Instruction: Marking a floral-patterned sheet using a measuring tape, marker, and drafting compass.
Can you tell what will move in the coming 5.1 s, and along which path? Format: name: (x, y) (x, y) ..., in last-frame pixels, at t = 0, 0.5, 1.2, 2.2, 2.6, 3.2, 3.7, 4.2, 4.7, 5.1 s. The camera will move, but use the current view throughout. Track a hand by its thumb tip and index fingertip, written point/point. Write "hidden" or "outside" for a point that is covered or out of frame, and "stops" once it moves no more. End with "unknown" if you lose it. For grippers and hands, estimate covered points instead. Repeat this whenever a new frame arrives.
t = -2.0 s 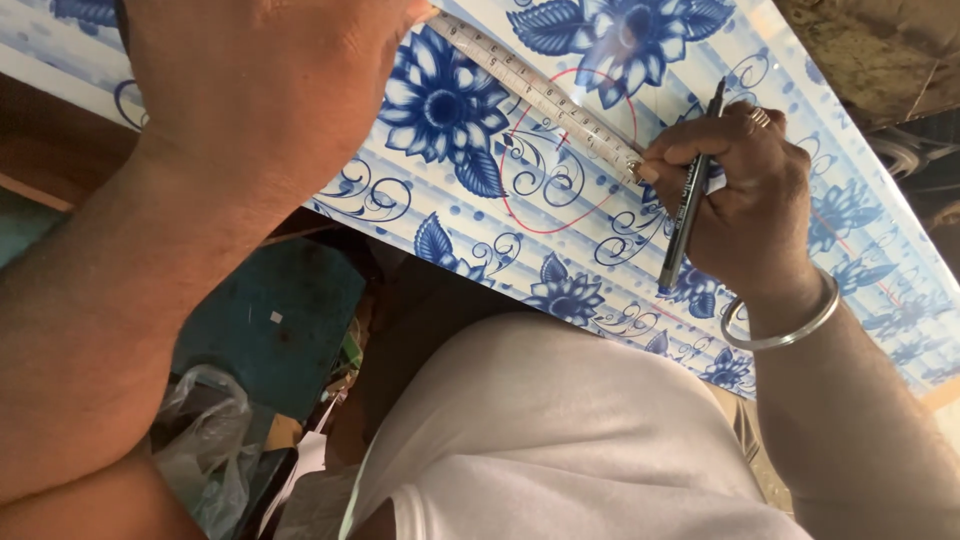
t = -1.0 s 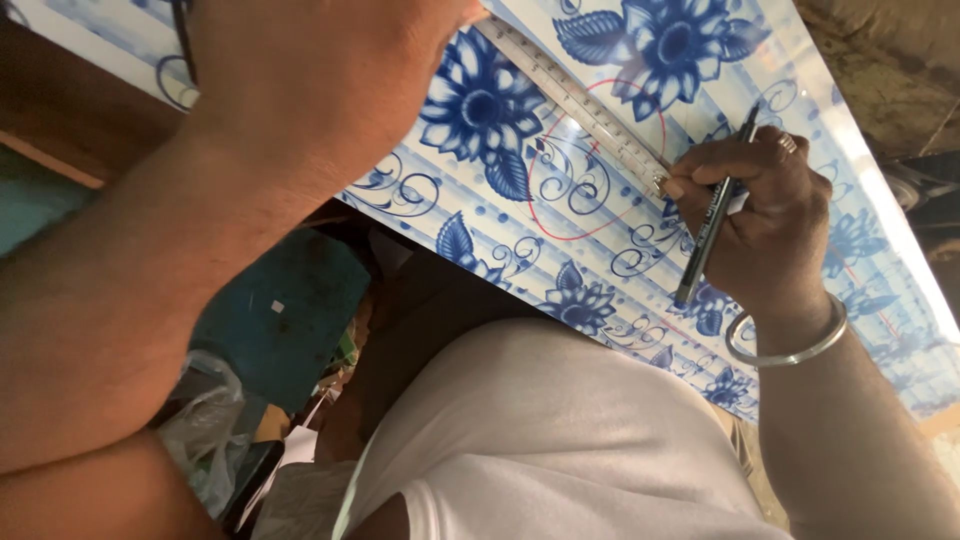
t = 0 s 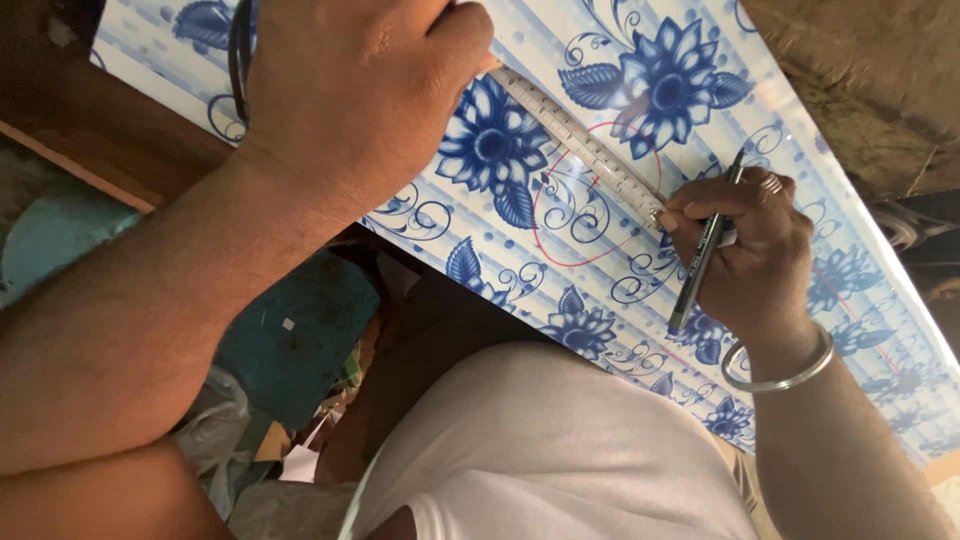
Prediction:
blue measuring tape: (574, 138) (575, 147) hidden (292, 314) stops
black marker with blue end: (705, 247) (697, 260) (703, 376) (713, 292) (682, 260) (671, 278) (657, 296) (648, 299) (625, 303) (607, 301)
left hand: (479, 64)/(451, 38) (491, 62)/(467, 48) (484, 384)/(457, 338) (642, 498)/(669, 481) (787, 466)/(805, 451) (786, 448)/(777, 439) (792, 440)/(789, 427) (766, 440)/(758, 426) (764, 435)/(748, 425) (768, 422)/(754, 415)
right hand: (669, 210)/(696, 213) (654, 233)/(687, 222) (622, 352)/(650, 328) (666, 239)/(684, 229) (648, 207)/(664, 200) (625, 228)/(652, 227) (607, 248)/(627, 252) (594, 257)/(616, 256) (563, 274)/(582, 262) (548, 299)/(563, 260)

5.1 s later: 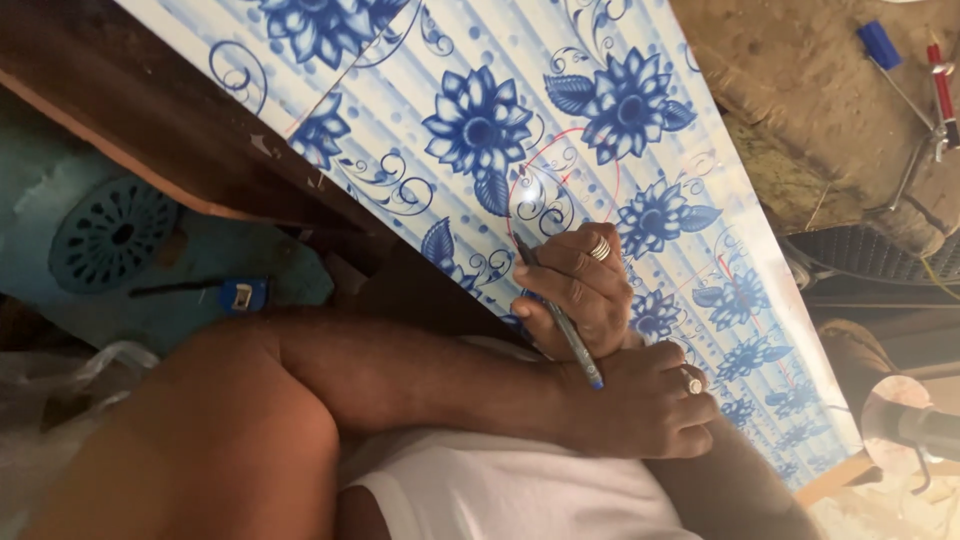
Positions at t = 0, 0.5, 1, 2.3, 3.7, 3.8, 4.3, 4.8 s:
black marker with blue end: (557, 310) (601, 284) (554, 276) (549, 277) (561, 276) (573, 277) (831, 128) outside
left hand: (683, 433)/(672, 427) (606, 473)/(615, 458) (307, 340)/(325, 318) (326, 322)/(324, 315) (335, 325)/(336, 318) (339, 320)/(336, 315) (405, 329)/(387, 290) (418, 311)/(404, 272)
right hand: (504, 305)/(519, 271) (559, 248)/(572, 228) (492, 265)/(503, 260) (489, 262)/(503, 265) (500, 261)/(510, 259) (513, 263)/(526, 254) (783, 126)/(812, 94) (940, 143)/(953, 129)

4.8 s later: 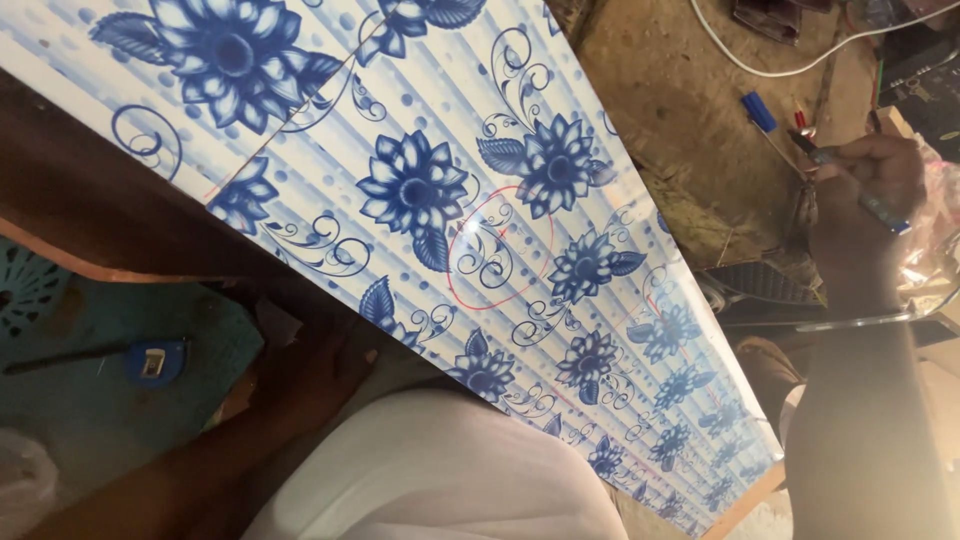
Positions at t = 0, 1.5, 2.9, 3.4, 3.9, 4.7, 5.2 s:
black marker with blue end: (850, 183) (785, 121) (733, 113) stops
drafting compass with red pencil: (799, 135) hidden (735, 284) (556, 287) (556, 289) (515, 310) (509, 309)
left hand: (371, 359)/(353, 319) (363, 327)/(360, 314) (365, 321)/(358, 298) (514, 252)/(533, 242) (506, 251)/(508, 264) (507, 263)/(505, 274) (509, 267)/(502, 274)
right hand: (826, 173)/(835, 161) (774, 159)/(794, 122) (736, 296)/(735, 277) (546, 313)/(546, 282) (527, 312)/(524, 290) (467, 321)/(473, 300) (464, 320)/(469, 299)

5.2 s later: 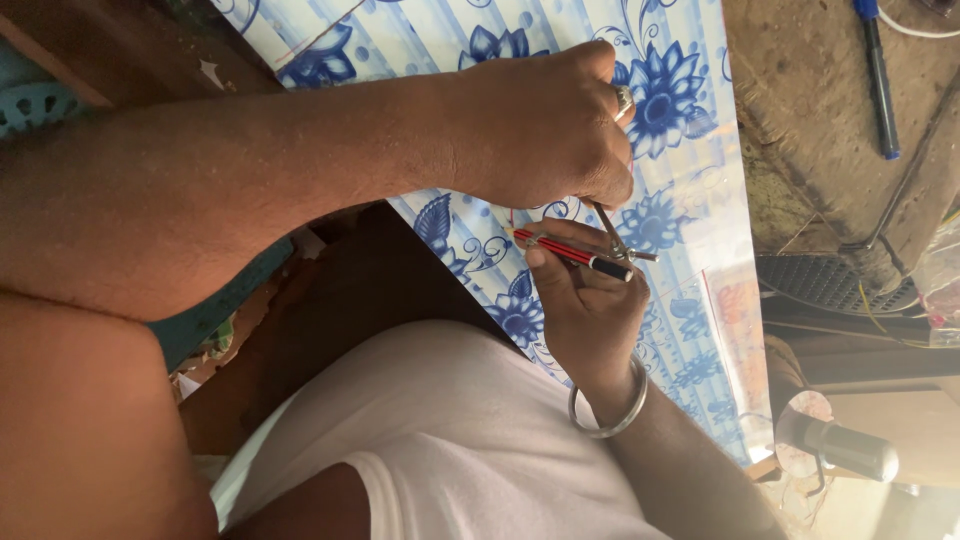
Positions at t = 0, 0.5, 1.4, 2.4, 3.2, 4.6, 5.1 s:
drafting compass with red pencil: (585, 247) (590, 252) (595, 257) (604, 264) (666, 225) (675, 183) (641, 162)
left hand: (605, 200)/(591, 207) (606, 201)/(587, 210) (602, 203)/(569, 201) (610, 197)/(564, 201) (605, 177)/(591, 179) (586, 171)/(579, 167) (585, 178)/(579, 174)
right hand: (534, 248)/(543, 227) (534, 249)/(540, 230) (537, 261)/(546, 240) (551, 271)/(558, 248) (665, 222)/(659, 182) (675, 162)/(669, 131) (596, 108)/(599, 78)

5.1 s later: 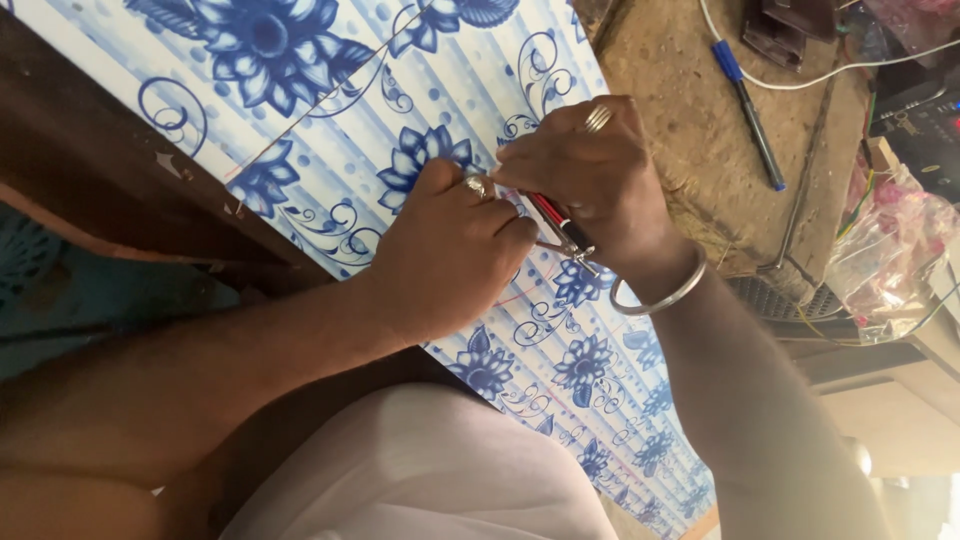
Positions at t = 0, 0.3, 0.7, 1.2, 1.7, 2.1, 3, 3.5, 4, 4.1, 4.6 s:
drafting compass with red pencil: (558, 231) (579, 225) (550, 228) (594, 244) (592, 255) (583, 232) (593, 237) (589, 235) (587, 230) (594, 237) (565, 284)
left hand: (515, 249)/(509, 246) (516, 248)/(509, 245) (516, 245)/(508, 249) (514, 246)/(505, 252) (517, 247)/(506, 250) (515, 248)/(504, 254) (515, 247)/(509, 250) (515, 247)/(512, 246) (515, 246)/(505, 255) (515, 246)/(504, 256) (514, 229)/(499, 232)
right hand: (512, 192)/(509, 169) (542, 177)/(541, 166) (502, 168)/(500, 167) (589, 214)/(586, 199) (588, 245)/(596, 225) (567, 194)/(573, 168) (572, 210)/(586, 191) (575, 201)/(580, 177) (570, 196)/(579, 171) (571, 204)/(585, 182) (539, 307)/(549, 294)

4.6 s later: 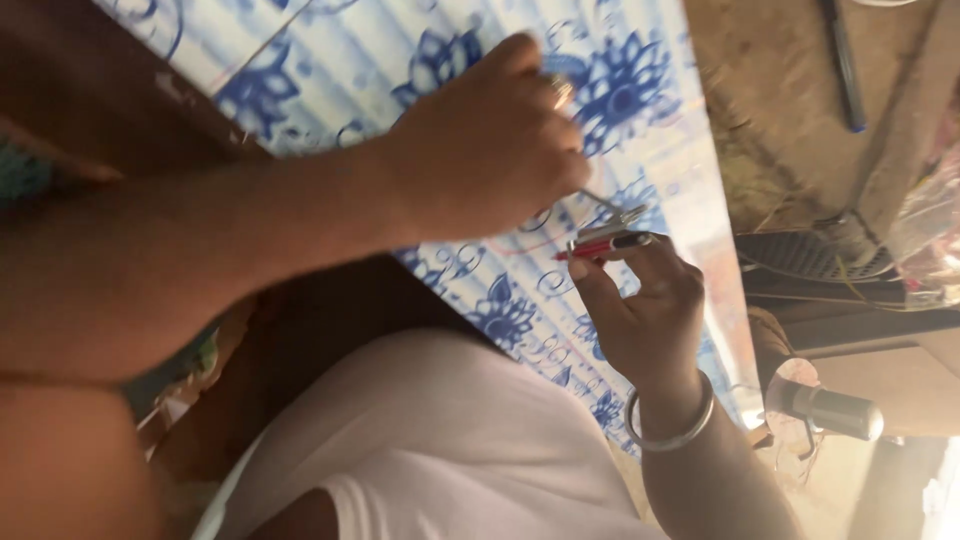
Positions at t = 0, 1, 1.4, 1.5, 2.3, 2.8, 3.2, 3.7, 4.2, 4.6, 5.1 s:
drafting compass with red pencil: (607, 235) (555, 237) (564, 250) (561, 242) (571, 255) (606, 253) (612, 250) (566, 256) (616, 247) (641, 207) (605, 243)
left hand: (555, 168)/(537, 171) (547, 190)/(500, 169) (550, 192)/(505, 174) (548, 196)/(502, 175) (543, 189)/(509, 176) (555, 176)/(521, 175) (556, 172)/(524, 171) (549, 178)/(520, 169) (552, 174)/(529, 168) (549, 173)/(534, 173) (544, 173)/(533, 174)
right hand: (574, 259)/(587, 246) (495, 240)/(512, 227) (503, 254)/(517, 235) (493, 245)/(509, 228) (513, 264)/(527, 252) (596, 264)/(599, 234) (588, 263)/(591, 232) (502, 267)/(517, 248) (603, 252)/(607, 222) (640, 179)/(629, 153) (572, 260)/(577, 233)

